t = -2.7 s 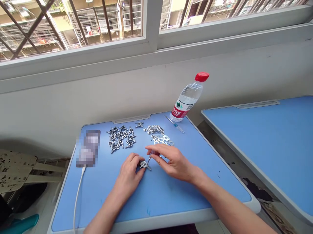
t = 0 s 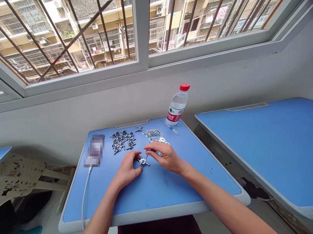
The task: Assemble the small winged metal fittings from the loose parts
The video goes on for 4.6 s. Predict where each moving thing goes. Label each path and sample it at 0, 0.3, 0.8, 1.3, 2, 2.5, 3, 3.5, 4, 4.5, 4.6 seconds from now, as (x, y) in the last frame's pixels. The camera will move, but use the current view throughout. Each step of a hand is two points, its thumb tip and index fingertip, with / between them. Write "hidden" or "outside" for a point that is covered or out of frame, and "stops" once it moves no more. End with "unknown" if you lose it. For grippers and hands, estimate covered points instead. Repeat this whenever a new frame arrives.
left hand: (138, 168)/(142, 156) (141, 167)/(140, 153) (143, 163)/(144, 162) (143, 163)/(144, 161) (143, 163)/(143, 161) (144, 163)/(144, 160) (142, 164)/(142, 161) (142, 163)/(142, 161) (143, 164)/(143, 161) (143, 164)/(143, 159) (143, 165)/(143, 158)

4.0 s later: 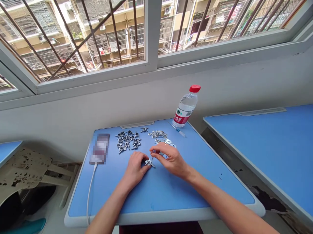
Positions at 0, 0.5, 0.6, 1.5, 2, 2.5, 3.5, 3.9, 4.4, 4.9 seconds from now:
left hand: (148, 165)/(149, 162) (148, 165)/(149, 159) (148, 165)/(148, 159) (150, 164)/(150, 156) (151, 164)/(152, 161) (150, 163)/(153, 160) (151, 164)/(153, 160) (150, 164)/(153, 161) (150, 165)/(153, 163) (150, 166)/(152, 164)
right hand: (153, 152)/(150, 153) (152, 153)/(152, 156) (152, 153)/(152, 157) (154, 151)/(149, 148) (156, 150)/(148, 146) (157, 149)/(149, 147) (155, 150)/(150, 153) (154, 151)/(149, 154) (153, 153)/(146, 152) (153, 155)/(145, 154)

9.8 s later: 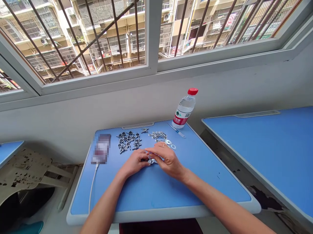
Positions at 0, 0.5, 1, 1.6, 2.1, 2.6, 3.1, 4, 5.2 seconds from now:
small screwdriver: (149, 155) (150, 156) (151, 154) (156, 154) (156, 154) (157, 154) (155, 155) (155, 153) (154, 156)
right hand: (152, 153)/(145, 152) (151, 152)/(146, 155) (152, 150)/(147, 155) (156, 147)/(153, 148) (156, 148)/(153, 151) (155, 150)/(154, 154) (156, 150)/(155, 153) (153, 149)/(150, 147) (153, 152)/(150, 154)

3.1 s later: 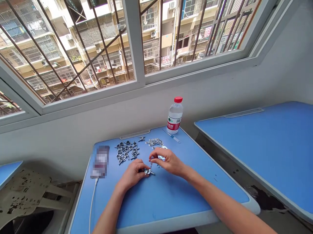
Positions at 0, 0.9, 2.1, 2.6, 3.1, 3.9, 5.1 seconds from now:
right hand: (151, 158)/(151, 161) (149, 158)/(146, 156) (148, 161)/(146, 163) (150, 160)/(145, 157) (150, 160)/(147, 158) (150, 160)/(147, 159) (150, 158)/(147, 155)

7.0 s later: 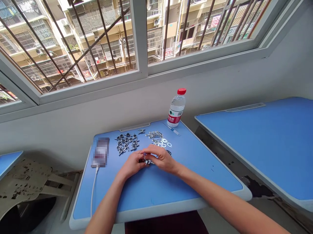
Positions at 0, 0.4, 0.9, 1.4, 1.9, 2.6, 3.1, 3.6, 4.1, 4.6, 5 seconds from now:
small screwdriver: (145, 155) (146, 154) (145, 155) (146, 155) (146, 155) (146, 155) (146, 155) (146, 155) (154, 150) (150, 152) (151, 151)
right hand: (145, 155)/(139, 156) (145, 152)/(142, 154) (145, 152)/(142, 155) (146, 153)/(142, 154) (146, 153)/(142, 155) (146, 153)/(142, 155) (146, 153)/(142, 155) (146, 153)/(142, 154) (152, 143)/(152, 141) (149, 148)/(148, 147) (150, 147)/(148, 146)

